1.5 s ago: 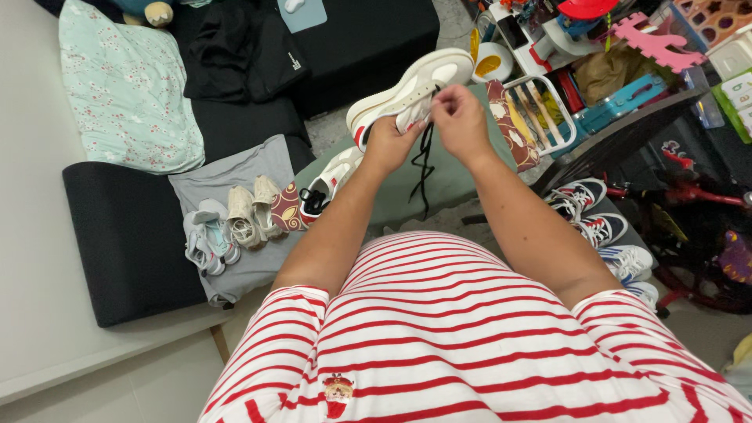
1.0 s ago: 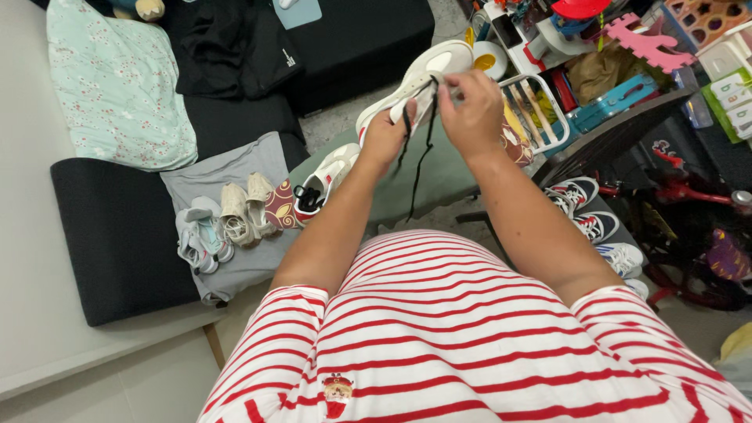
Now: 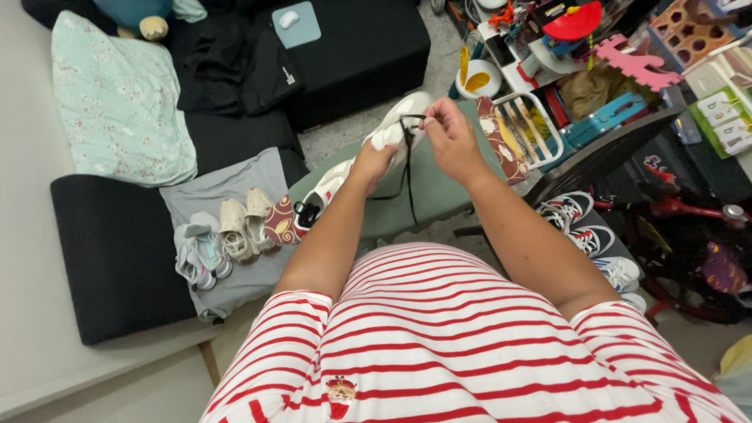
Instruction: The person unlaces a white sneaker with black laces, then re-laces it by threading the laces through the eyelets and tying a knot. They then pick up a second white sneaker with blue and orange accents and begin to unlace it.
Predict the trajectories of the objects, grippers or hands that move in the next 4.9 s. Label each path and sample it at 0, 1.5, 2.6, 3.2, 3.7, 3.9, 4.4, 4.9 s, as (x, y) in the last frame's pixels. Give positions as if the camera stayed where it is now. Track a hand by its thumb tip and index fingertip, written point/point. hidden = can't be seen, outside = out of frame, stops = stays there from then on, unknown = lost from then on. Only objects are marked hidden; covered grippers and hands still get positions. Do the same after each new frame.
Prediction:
white sneaker with red heel: (397, 127) (380, 103) (407, 140) (409, 146) (415, 147) (407, 146) (412, 147) (417, 144)
black shoelace: (408, 147) (418, 114) (428, 145) (459, 118) (464, 111) (454, 122) (457, 121) (469, 118)
left hand: (397, 145)/(398, 137) (399, 121)/(397, 110) (406, 147)/(398, 145) (411, 162)/(402, 150) (418, 165)/(409, 152) (417, 161)/(407, 150) (423, 162)/(414, 149) (419, 156)/(402, 149)
right hand: (427, 120)/(427, 120) (423, 165)/(447, 143) (431, 142)/(429, 150) (472, 114)/(473, 109) (460, 110)/(467, 102) (438, 140)/(441, 122) (442, 134)/(451, 131) (460, 122)/(466, 119)

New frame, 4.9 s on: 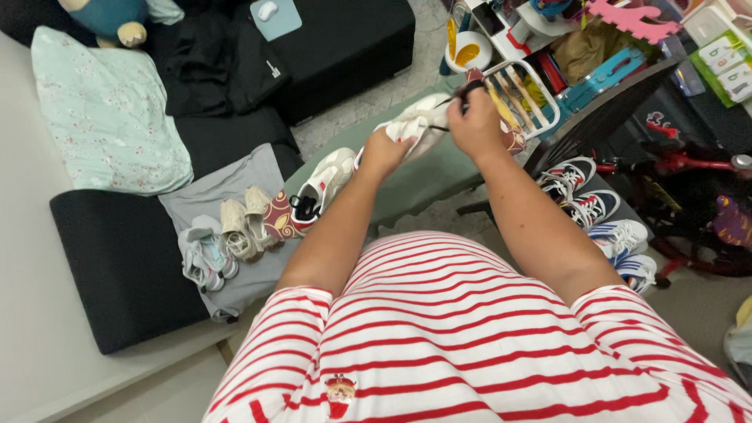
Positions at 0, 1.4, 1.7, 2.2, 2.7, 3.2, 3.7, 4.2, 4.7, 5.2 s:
white sneaker with red heel: (411, 127) (402, 157) (413, 155) (397, 126) (397, 126) (397, 126) (397, 126) (397, 126) (397, 126) (379, 130)
black shoelace: (463, 94) (459, 125) (454, 118) (418, 155) (411, 123) (407, 120) (385, 140) (375, 148) (377, 150) (366, 154)
left hand: (414, 139)/(396, 133) (402, 139)/(402, 138) (402, 137)/(396, 137) (439, 140)/(444, 139) (395, 156)/(395, 149) (391, 150)/(387, 143) (387, 155)/(383, 139) (376, 160)/(377, 138) (376, 164)/(372, 152) (320, 174)/(310, 164)
right hand: (454, 99)/(460, 95) (455, 141)/(454, 132) (448, 133)/(445, 129) (426, 165)/(418, 164) (418, 121)/(413, 114) (417, 118)/(415, 111) (389, 159)/(375, 145) (375, 177)/(367, 149) (387, 165)/(375, 147) (385, 174)/(376, 160)

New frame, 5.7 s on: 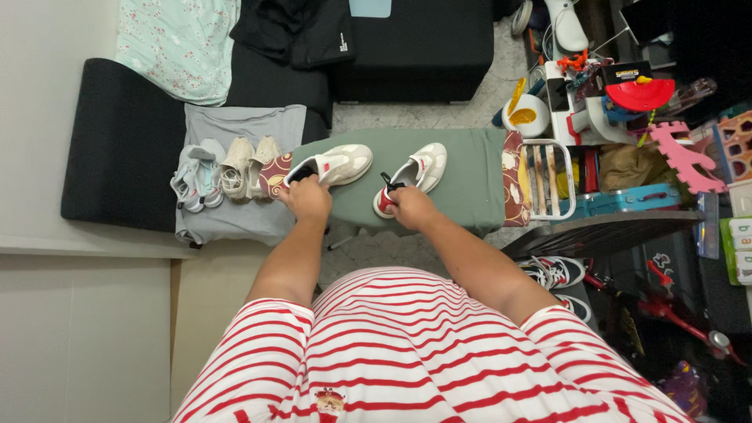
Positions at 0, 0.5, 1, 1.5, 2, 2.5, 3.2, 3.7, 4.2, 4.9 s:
white sneaker with red heel: (415, 176) (411, 165) (405, 148) (402, 151) (403, 157) (401, 159) (268, 133) (85, 135) (15, 104) (30, 92)
white sneaker with red heel: (330, 168) (358, 152) (364, 146) (361, 152) (368, 151) (364, 158) (210, 138) (20, 141) outside outside
black shoelace: (391, 184) (393, 181) (401, 170) (397, 174) (401, 181) (400, 180) (329, 145) (222, 149) (194, 134) (212, 144)
black shoelace: (302, 174) (337, 165) (371, 157) (367, 175) (372, 173) (371, 178) (268, 150) (141, 151) (107, 130) (139, 138)
left hand: (326, 186)/(318, 184) (370, 172)/(358, 172) (389, 182)/(375, 165) (373, 203)/(372, 195) (371, 198)/(374, 191) (393, 212)/(394, 190) (318, 178)/(317, 160) (226, 180)/(215, 158) (196, 164)/(188, 141) (212, 170)/(207, 149)
right hand: (389, 209)/(394, 204) (394, 206)/(393, 199) (406, 193)/(402, 186) (395, 199)/(397, 189) (397, 205)/(399, 201) (397, 205)/(395, 197) (325, 193)/(316, 163) (227, 184)/(217, 166) (222, 193)/(218, 185) (231, 194)/(231, 190)

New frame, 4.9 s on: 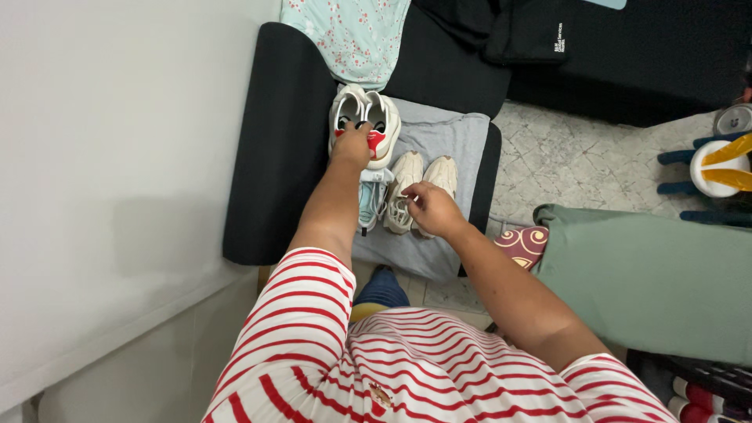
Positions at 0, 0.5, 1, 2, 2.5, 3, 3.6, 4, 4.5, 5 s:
white sneaker with red heel: (381, 127) (386, 125) (421, 116) (325, 17) stops
white sneaker with red heel: (347, 118) (359, 114) (418, 139) outside stops
black shoelace: (378, 126) (383, 126) (417, 120) hidden hidden hidden hidden hidden hidden hidden
black shoelace: (343, 122) (344, 132) (376, 118) hidden hidden hidden hidden hidden hidden hidden
white sneaker with blue stripes and orange heel: hidden hidden hidden (747, 400) (747, 400) (747, 400) (747, 400) (732, 405) (748, 409) outside
white sneaker with blue stripes and orange heel: hidden hidden hidden (693, 410) (693, 410) (693, 410) (693, 410) (679, 412) (677, 407) outside
white shoelace: hidden hidden hidden hidden hidden (661, 343) (661, 343) (649, 348) (652, 355) (733, 385)
left hand: (370, 154)/(369, 128) (375, 157)/(370, 130) (407, 158)/(401, 122) (592, 225)/(584, 217) (580, 249)/(578, 241) (542, 266)/(542, 258) (546, 299)/(544, 287) (549, 310)/(548, 299) (562, 318)/(559, 306) (620, 324)/(623, 308)
right hand: (408, 203)/(405, 195) (411, 198)/(407, 190) (445, 196)/(444, 187) (601, 230)/(598, 225) (590, 255)/(591, 249) (555, 292)/(556, 290) (543, 329)/(582, 329) (539, 322)/(567, 315) (568, 326)/(576, 329) (614, 325)/(622, 334)

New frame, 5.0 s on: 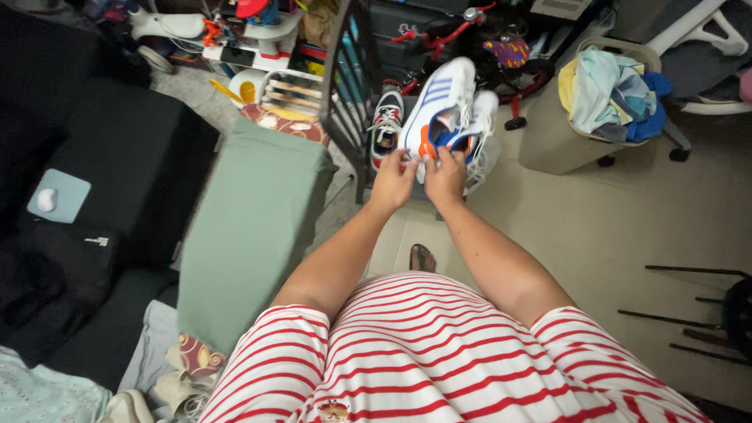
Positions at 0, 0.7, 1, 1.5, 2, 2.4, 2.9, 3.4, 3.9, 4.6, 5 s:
white sneaker with blue stripes and orange heel: (437, 112) (69, 149) (91, 194) (134, 222) (121, 222) (154, 208) (162, 204) (148, 196) (158, 202) (156, 206) (146, 200)
white sneaker with blue stripes and orange heel: (475, 132) (93, 141) (64, 188) (122, 206) (138, 190) (136, 181) stops
white shoelace: (461, 100) (170, 79) (159, 143) (180, 188) (177, 193) (185, 182) (209, 175) (204, 176) (196, 168) (197, 185) (180, 182)
left hand: (416, 162)/(407, 151) (236, 148)/(201, 154) (224, 183)/(205, 198) (235, 213)/(224, 224) (227, 223)/(212, 230) (242, 201)/(246, 200) (254, 186)/(255, 182) (213, 184)/(216, 171) (205, 198)/(212, 192) (224, 202)/(225, 196) (221, 200)/(231, 204)
right hand: (425, 158)/(436, 150) (256, 169)/(242, 155) (242, 199)/(228, 191) (251, 223)/(237, 211) (233, 181)/(234, 176) (210, 193)/(195, 185) (223, 173)/(220, 170) (219, 174)/(216, 174) (207, 139)/(193, 134) (218, 195)/(213, 189) (179, 194)/(178, 187)

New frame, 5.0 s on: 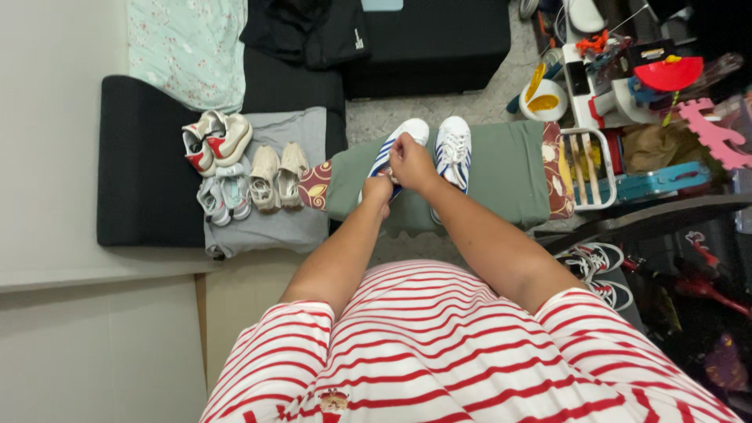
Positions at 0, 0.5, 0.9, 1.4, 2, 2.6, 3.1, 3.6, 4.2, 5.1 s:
white sneaker with blue stripes and orange heel: (395, 153) (386, 166) (391, 158) (392, 157) (378, 150) (386, 104) (403, 111) (405, 114) (388, 135) (409, 118)
white shoelace: (398, 146) (376, 135) (386, 154) (384, 156) (383, 151) (401, 106) (424, 113) (424, 119) (414, 131) (421, 116)
left hand: (386, 171)/(384, 177) (392, 173)/(390, 181) (388, 172)/(387, 168) (385, 165)/(390, 159) (367, 166)/(369, 158) (367, 127)/(376, 119) (388, 130)/(394, 124) (393, 130)/(401, 125) (400, 145)/(404, 148) (396, 129)/(405, 129)
right hand: (389, 151)/(393, 146) (396, 129)/(393, 113) (399, 176)/(401, 158) (391, 182)/(399, 169) (413, 161)/(412, 163) (416, 144)/(416, 140) (408, 134)/(413, 135) (410, 147)/(416, 145) (429, 115)/(431, 108) (417, 135)/(424, 137)

